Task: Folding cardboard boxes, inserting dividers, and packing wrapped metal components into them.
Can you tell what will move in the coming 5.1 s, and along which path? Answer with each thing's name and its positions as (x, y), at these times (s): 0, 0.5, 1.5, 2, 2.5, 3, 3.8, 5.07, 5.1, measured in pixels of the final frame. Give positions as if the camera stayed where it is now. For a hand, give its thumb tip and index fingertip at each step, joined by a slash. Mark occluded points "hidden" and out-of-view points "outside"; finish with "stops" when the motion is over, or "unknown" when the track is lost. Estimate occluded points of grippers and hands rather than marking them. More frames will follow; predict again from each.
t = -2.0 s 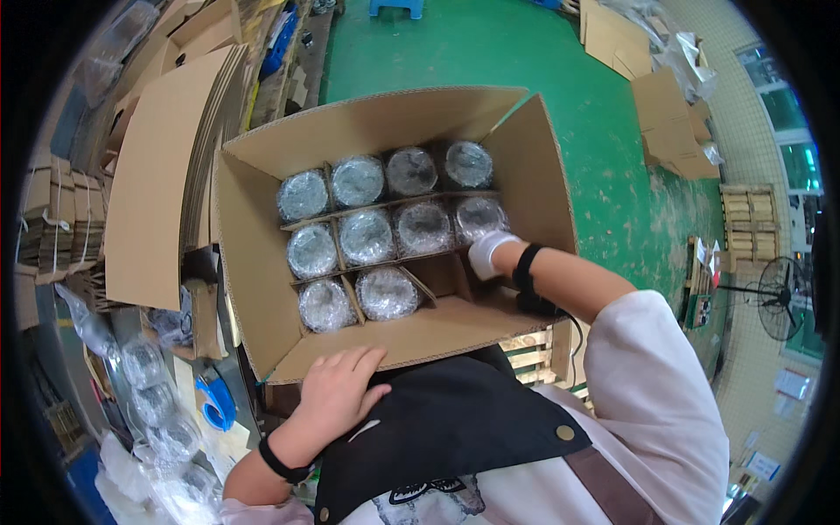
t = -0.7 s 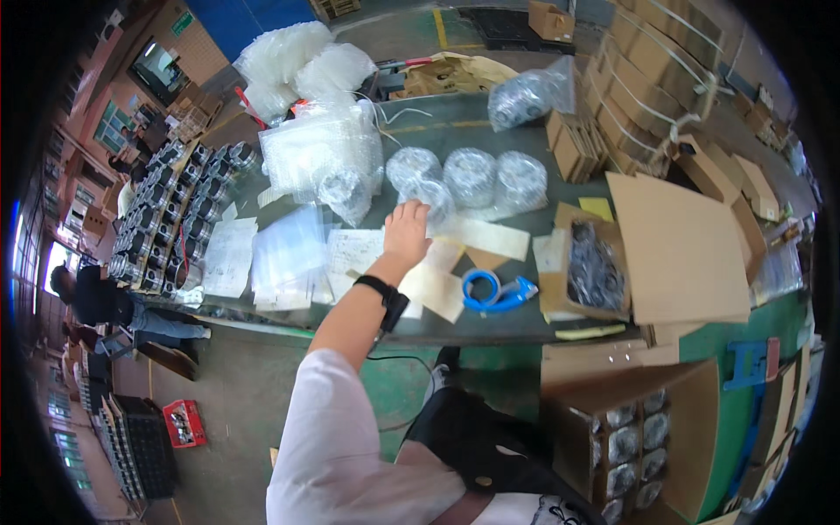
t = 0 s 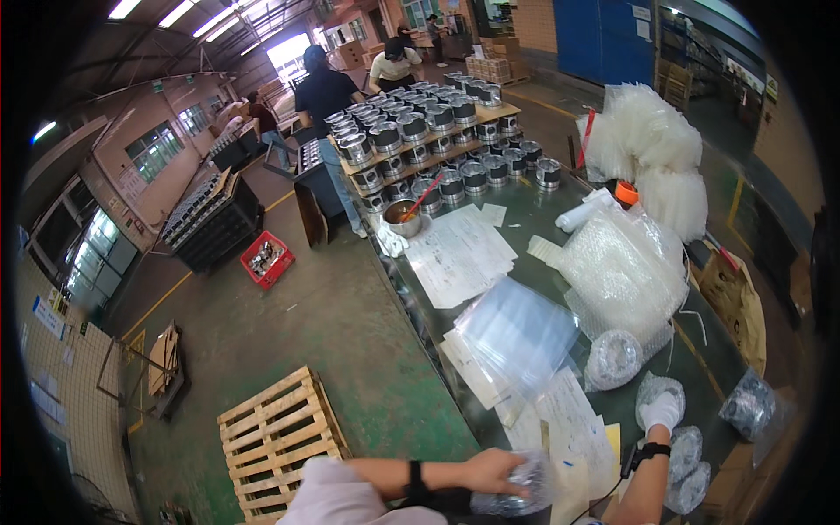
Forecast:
bubble-wrapped metal piston: (514, 483) outside hidden outside hidden hidden hidden outside outside
bubble-wrapped metal piston: (660, 398) (595, 523) outside outside stops
left hand: (525, 494)/(514, 474) outside unknown
right hand: (646, 404)/(661, 397) (585, 490)/(609, 473) outside unknown

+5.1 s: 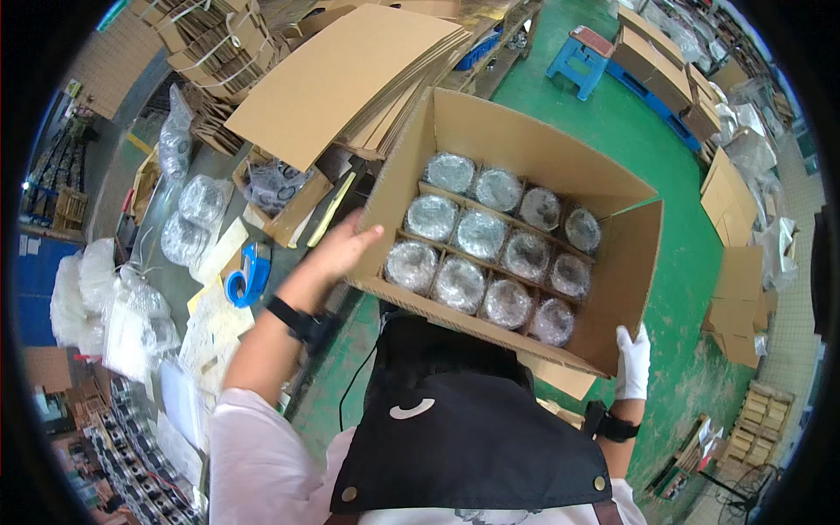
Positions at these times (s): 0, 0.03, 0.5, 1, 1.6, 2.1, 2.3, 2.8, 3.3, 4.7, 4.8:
cardboard divider grid: (505, 245) (506, 247) (508, 245) hidden hidden hidden hidden hidden (520, 231) stops
bunch of bagged retaining rings: hidden hidden hidden (318, 180) (321, 161) (325, 174) (286, 196) (231, 189) (425, 195) (464, 197) (474, 196)
small bag of retaining rings: hidden hidden hidden hidden hidden hidden hidden hidden (461, 189) (453, 160) (453, 160)
left hand: (379, 222)/(368, 215) (391, 233)/(387, 227) (367, 241)/(376, 219) (321, 182)/(321, 181) (370, 169)/(363, 164) (325, 176)/(331, 173) (283, 190)/(294, 173) (244, 174)/(268, 167) (433, 208)/(447, 195) (477, 196)/(484, 197) (488, 194)/(497, 195)
right hand: (623, 328)/(626, 315) (621, 334)/(624, 322) (645, 347)/(665, 336) (364, 158)/(356, 140) (360, 161)/(351, 144) (392, 179)/(379, 159) (390, 172)/(381, 155) (244, 172)/(273, 147) (483, 179)/(478, 178) (545, 215)/(549, 220) (520, 219)/(518, 222)

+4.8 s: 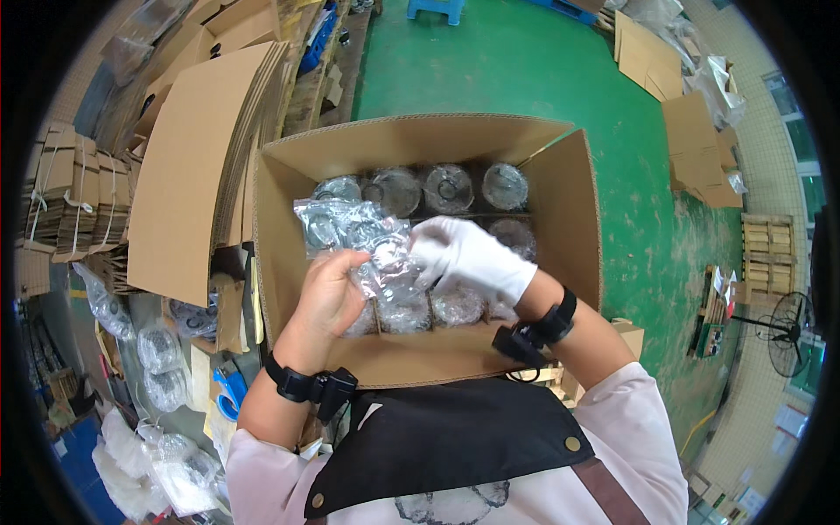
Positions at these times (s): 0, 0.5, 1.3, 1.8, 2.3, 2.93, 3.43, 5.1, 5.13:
bunch of bagged retaining rings: (357, 247) (382, 243) (424, 259) (405, 258) (325, 264) (274, 316) hidden hidden hidden
small bag of retaining rings: hidden hidden (499, 282) (500, 234) (520, 233) stops
left hand: (367, 244)/(379, 232) (412, 252)/(412, 233) (432, 261)/(448, 255) (416, 258)/(424, 256) (329, 264)/(343, 258) (289, 321)/(304, 314) (207, 336)/(200, 329) (308, 296)/(317, 263) (311, 293)/(321, 260)
right hand: (415, 244)/(419, 237) (459, 246)/(461, 234) (514, 261)/(507, 256) (486, 248)/(496, 235) (375, 279)/(382, 271) (348, 247)/(365, 234) (352, 306)/(354, 286) (420, 284)/(424, 259) (427, 292)/(436, 259)

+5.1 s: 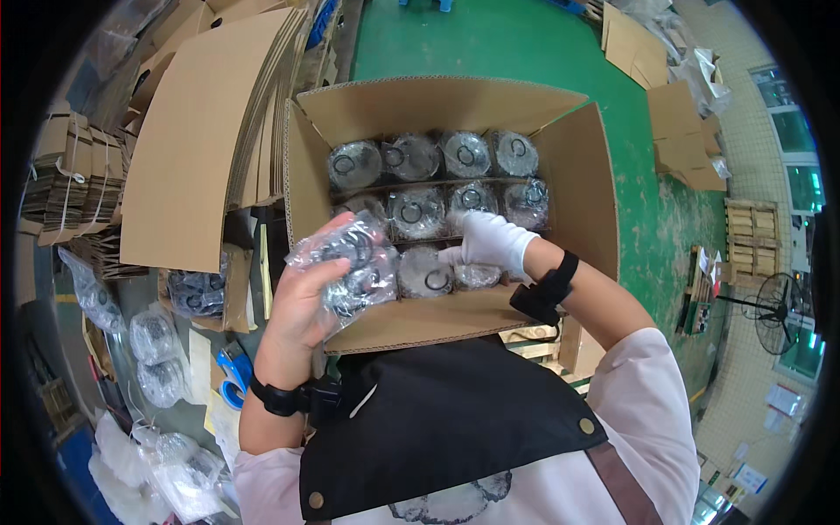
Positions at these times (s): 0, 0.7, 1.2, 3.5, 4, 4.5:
large cardboard box: (449, 213) (449, 213) (449, 213) (440, 187) (408, 190) (391, 240)
bunch of bagged retaining rings: (344, 266) (426, 242) (179, 349) hidden hidden hidden
left hand: (349, 246)/(353, 215) (446, 248)/(437, 211) (172, 348)/(159, 337) (392, 316)/(408, 278) (426, 204)/(407, 180) (430, 213)/(417, 188)
right hand: (449, 253)/(454, 222) (478, 259)/(474, 241) (513, 218)/(511, 201) (535, 256)/(509, 225) (507, 70)/(503, 55) (364, 272)/(350, 257)

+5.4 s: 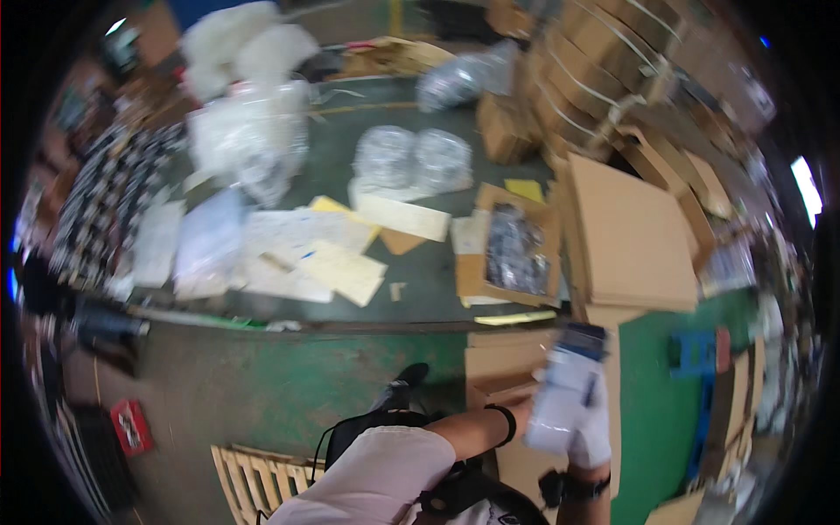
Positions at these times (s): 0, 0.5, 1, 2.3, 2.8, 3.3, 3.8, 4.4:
large cardboard box: (538, 433) (225, 392) stops
blue tape dispenser: (567, 387) (407, 443) (137, 396) (126, 255) (102, 261) (118, 419) (195, 488) (199, 425)
empty tape roll core: (556, 420) (421, 473) (125, 392) (128, 70) hidden hidden hidden hidden
plastic-wrapped pack of tape rolls: hidden hidden hidden hidden hidden hidden (220, 300) (248, 287)
left hand: (562, 432)/(576, 421) (385, 444)/(416, 409) (152, 411)/(154, 377) (129, 277)/(134, 277) (108, 261)/(123, 258) (126, 424)/(134, 406) (205, 492)/(212, 478) (208, 428)/(214, 413)
right hand: (559, 384)/(555, 361) (423, 423)/(424, 411) (140, 364)/(152, 370) (130, 79)/(134, 76) (139, 138)/(131, 142) (161, 342)/(168, 349) (244, 370)/(245, 365) (259, 277)/(266, 267)

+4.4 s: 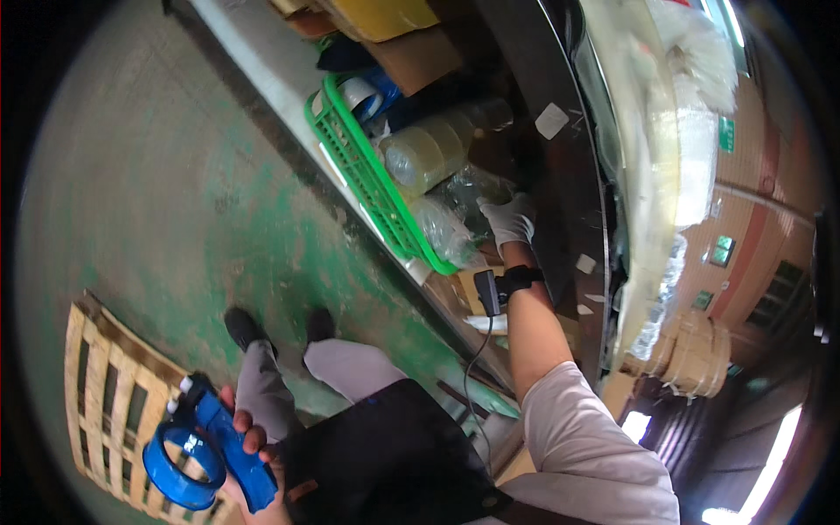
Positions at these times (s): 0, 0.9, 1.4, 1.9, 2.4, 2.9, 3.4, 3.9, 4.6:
blue tape dispenser: (203, 446) (438, 250) (344, 225) (339, 259) (275, 260) (203, 256) (203, 237) (328, 339) (267, 366)
crumpled clear plastic bag: (444, 230) (444, 230) (444, 230) (422, 238) (344, 248) (299, 221) (299, 214) (395, 292) (342, 299)
plastic-wrapped pack of tape rolls: (475, 194) (486, 198) (476, 178) (507, 222) (477, 198) (461, 179) (498, 216) (410, 405) (380, 399)
roll of clear packing tape: hidden hidden hidden hidden hidden hidden hidden (412, 403) (468, 343)
left hand: (200, 428)/(225, 390) (456, 250)/(467, 227) (369, 221)/(384, 197) (366, 265)/(386, 245) (309, 257)/(335, 225) (244, 232)/(254, 230) (246, 220)/(260, 211) (370, 336)/(378, 302) (313, 367)/(305, 327)
right hand: (486, 195)/(499, 194) (516, 177)/(526, 165) (504, 162)/(508, 158) (406, 305)/(405, 292) (526, 180)/(529, 174) (506, 154)/(509, 154) (529, 224)/(529, 215) (411, 382)/(407, 366) (506, 328)/(495, 317)

